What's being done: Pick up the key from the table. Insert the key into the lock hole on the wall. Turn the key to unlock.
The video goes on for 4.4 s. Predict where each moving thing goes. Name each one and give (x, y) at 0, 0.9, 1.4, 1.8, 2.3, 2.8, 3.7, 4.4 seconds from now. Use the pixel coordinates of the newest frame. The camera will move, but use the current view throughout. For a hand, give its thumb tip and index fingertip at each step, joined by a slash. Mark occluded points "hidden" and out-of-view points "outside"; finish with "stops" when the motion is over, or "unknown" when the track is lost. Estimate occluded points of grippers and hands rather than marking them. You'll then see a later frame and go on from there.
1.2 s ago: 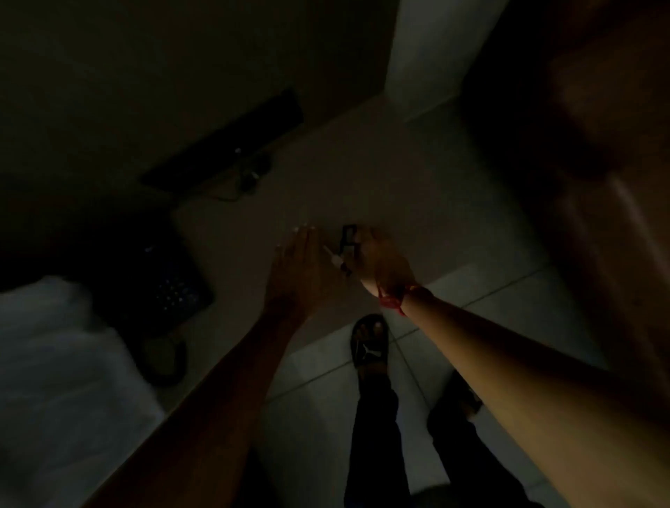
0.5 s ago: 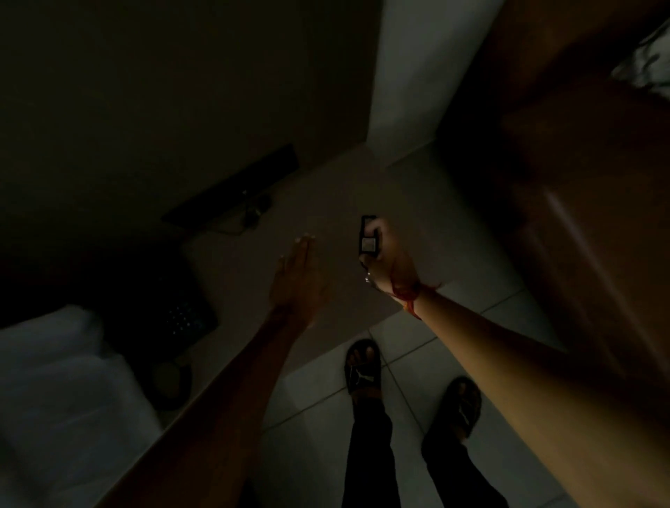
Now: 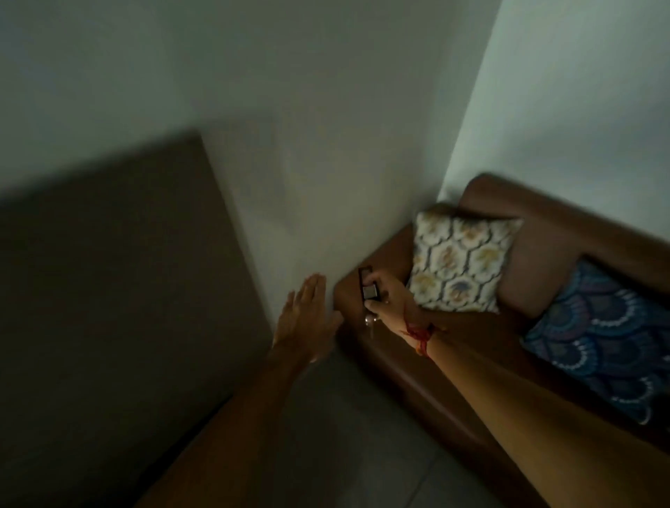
silver key with black key tag: (370, 300) hidden hidden hidden hidden hidden outside outside

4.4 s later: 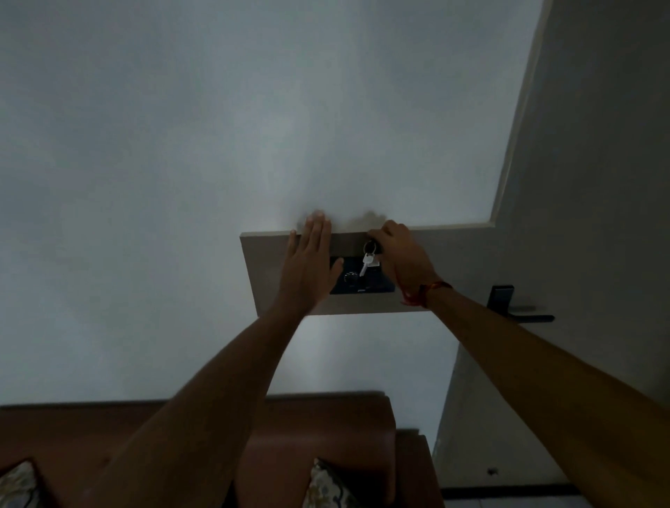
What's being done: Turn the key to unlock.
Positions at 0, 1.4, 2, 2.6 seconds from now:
silver key with black key tag: (370, 259) (372, 259) (368, 258) (370, 274)
right hand: (382, 257)/(373, 239) (385, 258)/(383, 255) (375, 253)/(375, 248) (388, 263)/(375, 242)

